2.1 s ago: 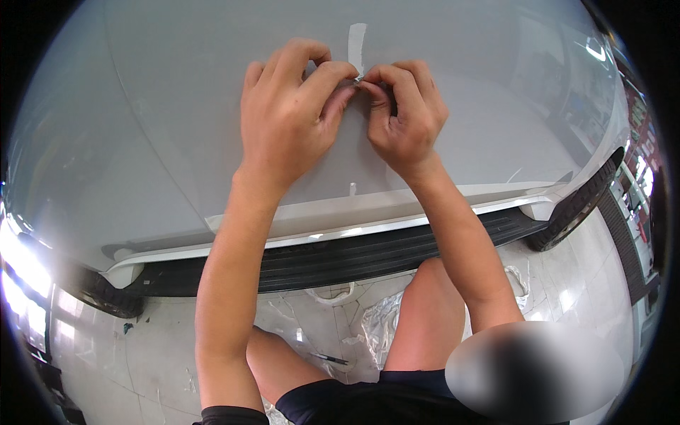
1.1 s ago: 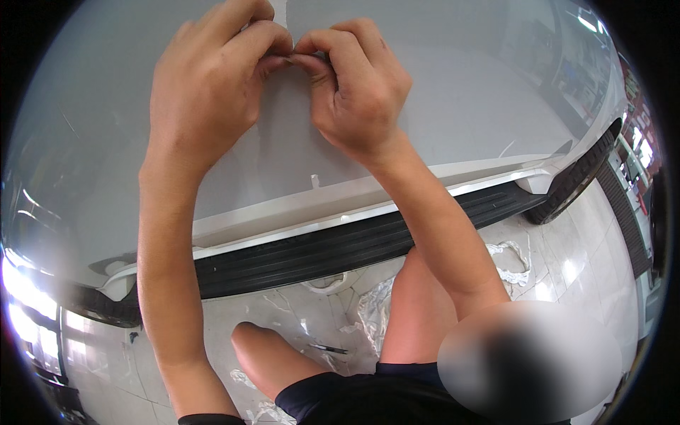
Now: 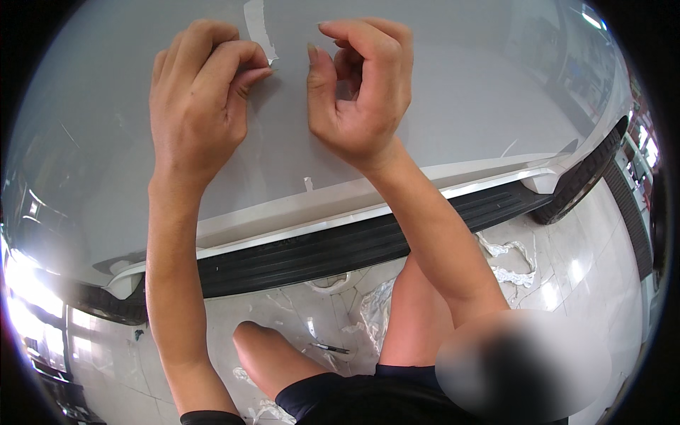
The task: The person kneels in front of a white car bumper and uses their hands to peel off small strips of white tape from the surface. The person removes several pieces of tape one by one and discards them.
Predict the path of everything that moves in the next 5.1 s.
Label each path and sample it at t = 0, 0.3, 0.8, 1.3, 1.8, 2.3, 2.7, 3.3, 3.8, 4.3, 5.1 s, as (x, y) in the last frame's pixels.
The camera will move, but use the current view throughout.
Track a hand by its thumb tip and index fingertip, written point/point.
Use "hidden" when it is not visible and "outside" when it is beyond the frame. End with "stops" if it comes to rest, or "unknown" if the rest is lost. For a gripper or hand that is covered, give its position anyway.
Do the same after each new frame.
strip of white tape: (257, 29) (256, 30) (259, 31) (255, 30) (262, 32) (261, 30) (262, 29) (256, 25) (256, 29) (256, 30) (271, 23)
left hand: (249, 68)/(252, 58) (256, 69)/(255, 64) (248, 71)/(251, 61) (257, 79)/(251, 65) (244, 88)/(247, 55) (254, 86)/(259, 60) (265, 69)/(253, 57) (255, 52)/(248, 46) (258, 58)/(250, 53) (252, 61)/(236, 67) (202, 129)/(195, 129)
right hand: (317, 48)/(322, 28) (311, 57)/(305, 36) (285, 77)/(276, 61) (282, 77)/(272, 69) (291, 85)/(276, 76) (291, 94)/(277, 82) (286, 79)/(285, 68) (292, 76)/(296, 69) (305, 72)/(295, 54) (296, 76)/(306, 80) (282, 50)/(283, 48)

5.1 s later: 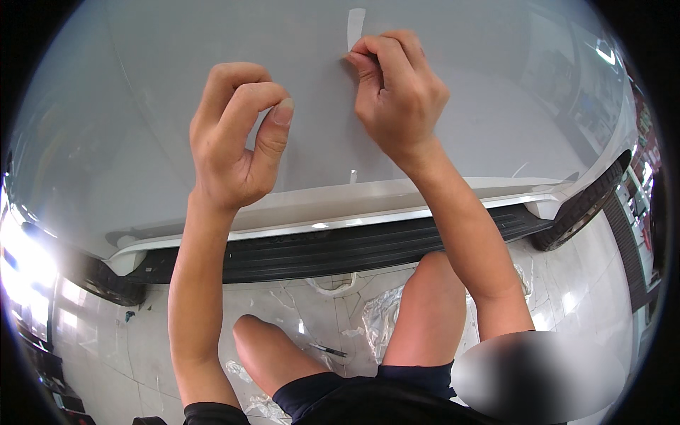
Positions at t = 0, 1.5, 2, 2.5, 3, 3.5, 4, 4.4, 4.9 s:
left hand: (290, 102)/(283, 101) (305, 93)/(310, 81) (300, 96)/(306, 81) (298, 98)/(304, 81) (301, 94)/(309, 77) (307, 98)/(314, 78) (302, 99)/(309, 78) (306, 97)/(313, 77) (317, 70)/(310, 60)
right hand: (355, 56)/(360, 54) (360, 48)/(388, 52) (367, 53)/(393, 54) (364, 51)/(390, 51) (360, 43)/(393, 47) (364, 52)/(394, 53) (356, 48)/(387, 53) (349, 54)/(381, 60) (346, 58)/(376, 59)

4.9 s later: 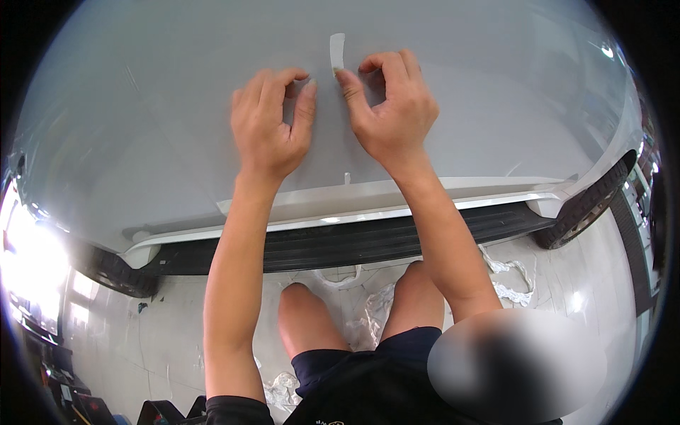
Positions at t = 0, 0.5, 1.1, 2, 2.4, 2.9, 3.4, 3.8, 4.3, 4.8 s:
left hand: (311, 86)/(305, 77) (273, 95)/(270, 77) (326, 90)/(316, 78) (327, 75)/(322, 71) (323, 77)/(319, 73) (329, 71)/(323, 69) (331, 73)/(323, 72) (320, 73)/(318, 63) (323, 83)/(329, 65) (329, 80)/(340, 69)
right hand: (338, 73)/(365, 73) (334, 64)/(353, 74) (361, 77)/(363, 80) (358, 96)/(361, 92) (356, 92)/(362, 87) (345, 88)/(350, 76) (342, 85)/(339, 73) (343, 81)/(338, 74) (345, 82)/(341, 78) (348, 83)/(349, 79)

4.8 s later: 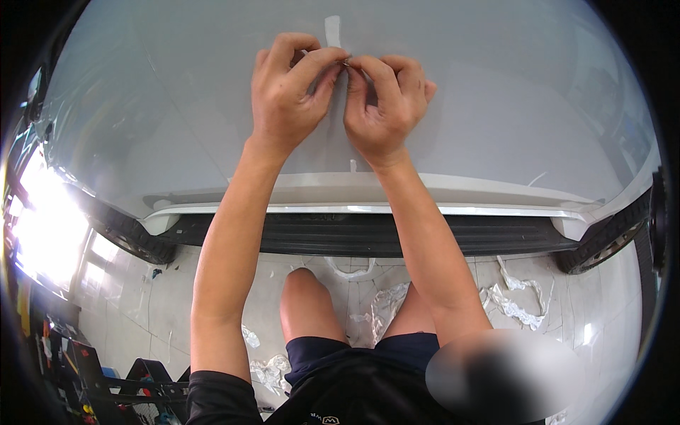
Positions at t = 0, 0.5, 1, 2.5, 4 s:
left hand: (334, 65)/(342, 54) (335, 61)/(339, 56) (332, 68)/(336, 63) (333, 76)/(334, 67) (336, 89)/(332, 80)
right hand: (352, 67)/(350, 63) (357, 81)/(355, 66) (360, 84)/(357, 72) (347, 76)/(338, 62) (348, 73)/(349, 71)

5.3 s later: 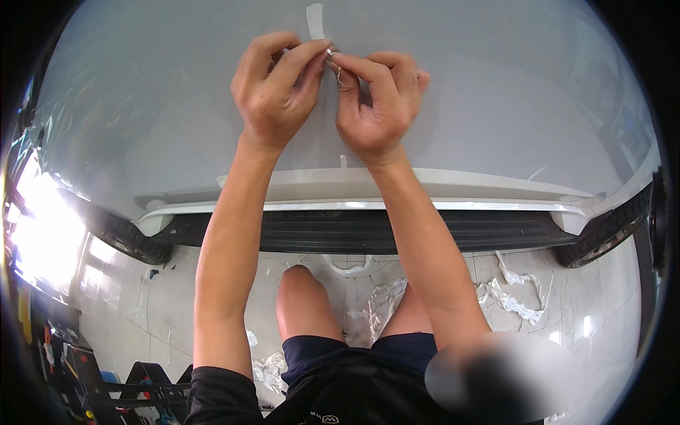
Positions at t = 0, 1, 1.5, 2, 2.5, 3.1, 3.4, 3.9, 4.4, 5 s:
strip of white tape: (319, 34) (322, 40) (321, 44) (320, 45) (323, 44) (327, 46) (324, 44) (325, 47) (329, 51) (331, 50)
left hand: (321, 52)/(325, 43) (326, 68)/(326, 61) (325, 77)/(324, 70) (321, 83)/(323, 75) (322, 86)/(321, 74) (318, 53)/(324, 35) (316, 56)/(321, 44) (320, 75)/(326, 61) (324, 88)/(330, 75) (318, 47)/(322, 26)
right hand: (336, 67)/(337, 61) (346, 76)/(345, 62) (353, 72)/(347, 58) (343, 61)/(326, 48) (345, 67)/(331, 58) (344, 72)/(333, 64) (346, 69)/(330, 59) (349, 51)/(320, 38) (343, 64)/(330, 53) (347, 71)/(328, 61)

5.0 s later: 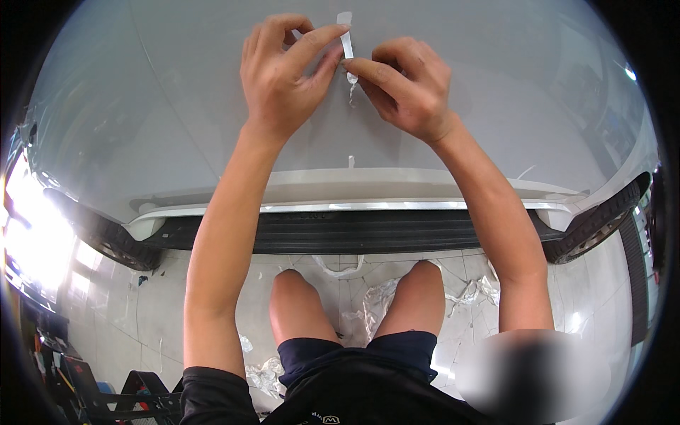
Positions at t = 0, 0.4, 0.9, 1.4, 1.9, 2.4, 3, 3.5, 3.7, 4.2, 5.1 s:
strip of white tape: (348, 55) (350, 51) (347, 54) (352, 54) (355, 56) (356, 54) (349, 53) (346, 85) (301, 176) (343, 313) (343, 317)
left hand: (334, 51)/(343, 32) (333, 54)/(344, 42) (337, 71)/(348, 60) (332, 77)/(340, 66) (339, 44)/(354, 28) (340, 51)/(348, 39) (333, 62)/(345, 48) (327, 86)/(342, 71) (297, 167)/(310, 153) (350, 317)/(345, 313) (346, 322)/(342, 308)
right hand: (360, 76)/(348, 66) (371, 74)/(348, 64) (361, 53)/(337, 36) (363, 71)/(352, 56) (365, 76)/(350, 62) (371, 78)/(352, 59) (357, 56)/(341, 36) (357, 67)/(352, 58) (359, 67)/(360, 63) (371, 163)/(373, 158) (360, 145)/(361, 147)

